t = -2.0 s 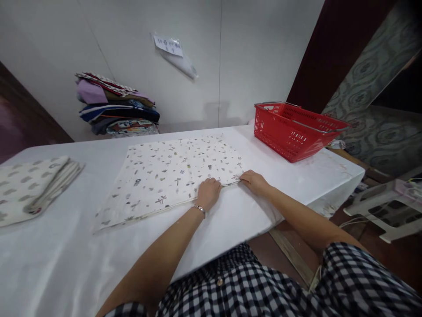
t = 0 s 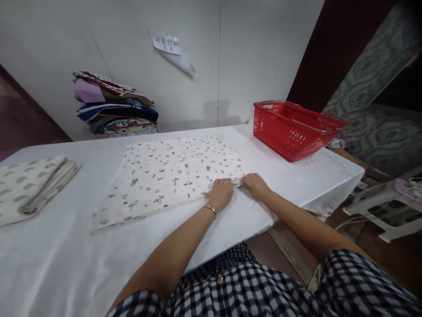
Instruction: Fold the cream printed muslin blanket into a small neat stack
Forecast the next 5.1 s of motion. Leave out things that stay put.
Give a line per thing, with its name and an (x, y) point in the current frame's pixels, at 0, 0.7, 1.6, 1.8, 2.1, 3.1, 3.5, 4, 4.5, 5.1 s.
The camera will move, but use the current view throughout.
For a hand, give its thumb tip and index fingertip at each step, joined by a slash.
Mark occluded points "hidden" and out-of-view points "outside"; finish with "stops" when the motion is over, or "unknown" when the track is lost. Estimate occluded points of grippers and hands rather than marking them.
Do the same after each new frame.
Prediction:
cream printed muslin blanket: (173, 173) (173, 173) (173, 173) (173, 173) (173, 172) (176, 172) (185, 170) (190, 171) stops
left hand: (231, 190)/(234, 188) (229, 189)/(232, 191) (227, 191)/(231, 192) (227, 191)/(231, 192) (227, 191)/(231, 192) (229, 192)/(232, 194) (229, 195)/(233, 194) (167, 215)/(170, 212) (107, 213)/(112, 211) (102, 209)/(98, 208)
right hand: (243, 184)/(241, 184) (241, 187)/(236, 185) (256, 177)/(256, 181) (250, 180)/(256, 182) (248, 178)/(255, 180) (252, 181)/(257, 179) (233, 195)/(230, 184) (235, 197)/(232, 184) (236, 186)/(231, 177) (237, 181)/(236, 177)

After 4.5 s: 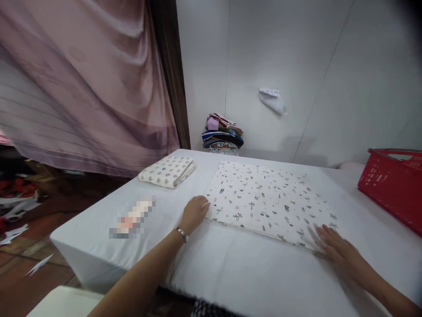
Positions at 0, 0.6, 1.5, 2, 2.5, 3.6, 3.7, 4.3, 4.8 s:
cream printed muslin blanket: (266, 199) (266, 199) (258, 186) (257, 186) (261, 185) (262, 187) (258, 185) (255, 186) (248, 194)
left hand: (208, 203)/(209, 203) (204, 198)/(201, 197) (206, 205)/(207, 203) (206, 199)/(206, 203) (203, 201)/(204, 203) (203, 202)/(208, 201) (203, 203)/(209, 201) (205, 203)/(210, 204) (206, 201)/(208, 204)
right hand: (323, 244)/(316, 228) (325, 239)/(320, 231) (212, 186)/(215, 187) (211, 185)/(213, 187) (224, 177)/(225, 175) (237, 170)/(238, 172) (224, 168)/(226, 173) (221, 176)/(219, 175) (218, 178)/(217, 178)

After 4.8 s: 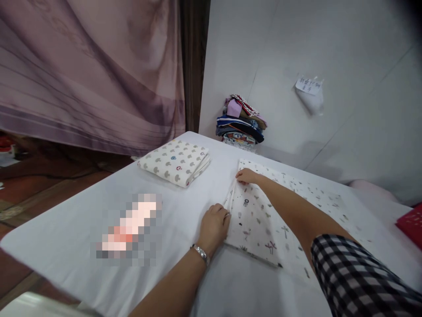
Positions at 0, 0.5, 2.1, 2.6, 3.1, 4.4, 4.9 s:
left hand: (229, 215)/(230, 218) (226, 212)/(225, 219) (224, 214)/(225, 206) (224, 215)/(231, 208) (227, 215)/(233, 206) (226, 211)/(229, 213) (226, 213)/(228, 216)
right hand: (238, 180)/(236, 180) (239, 179)/(238, 180) (242, 182)/(238, 182) (241, 182)/(239, 184) (239, 182)/(239, 182) (237, 194)/(232, 195) (236, 197)/(232, 198)

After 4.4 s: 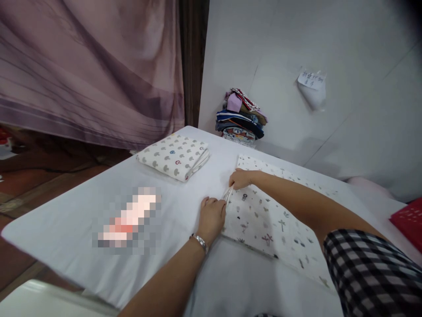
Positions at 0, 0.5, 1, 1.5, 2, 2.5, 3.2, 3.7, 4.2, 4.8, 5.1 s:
left hand: (225, 205)/(228, 207) (224, 206)/(226, 210) (228, 206)/(226, 210) (227, 209)/(227, 204) (225, 209)/(227, 202) (225, 210)/(226, 203) (227, 211)/(229, 201) (229, 213)/(233, 199) stops
right hand: (235, 188)/(231, 190) (235, 191)/(231, 193) (234, 192)/(231, 194) (243, 182)/(236, 184) (239, 178)/(237, 180) (239, 179)/(236, 179) (240, 178)/(236, 180) (241, 177)/(236, 178) (240, 177)/(236, 178) (233, 180)/(232, 182) (236, 182)/(233, 185)

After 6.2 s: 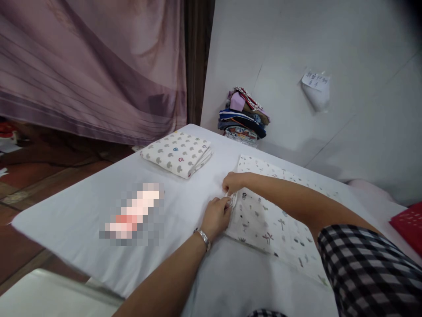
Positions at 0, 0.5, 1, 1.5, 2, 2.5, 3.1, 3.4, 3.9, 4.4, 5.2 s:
left hand: (229, 209)/(232, 202) (228, 206)/(229, 202) (225, 204)/(225, 203) (223, 203)/(219, 196) (223, 205)/(221, 197) (226, 208)/(227, 200) stops
right hand: (229, 194)/(228, 194) (227, 199)/(224, 198) (224, 201)/(222, 203) (222, 201)/(220, 201) (238, 175)/(232, 176) (240, 178)/(237, 179) (241, 176)/(237, 176) (240, 175)/(240, 176) (239, 173)/(233, 171) (239, 174)/(239, 176) (242, 176)/(236, 175)

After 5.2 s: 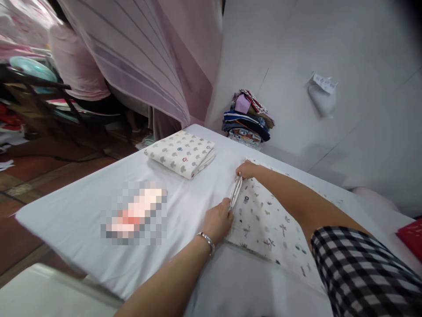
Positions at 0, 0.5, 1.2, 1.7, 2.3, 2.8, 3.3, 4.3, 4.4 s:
left hand: (229, 212)/(229, 204) (229, 212)/(230, 204) (228, 212)/(229, 204) (229, 212)/(229, 204) (229, 212)/(229, 204) (228, 211)/(228, 204) (223, 210)/(223, 202) (235, 196)/(232, 194) (242, 187)/(239, 185)

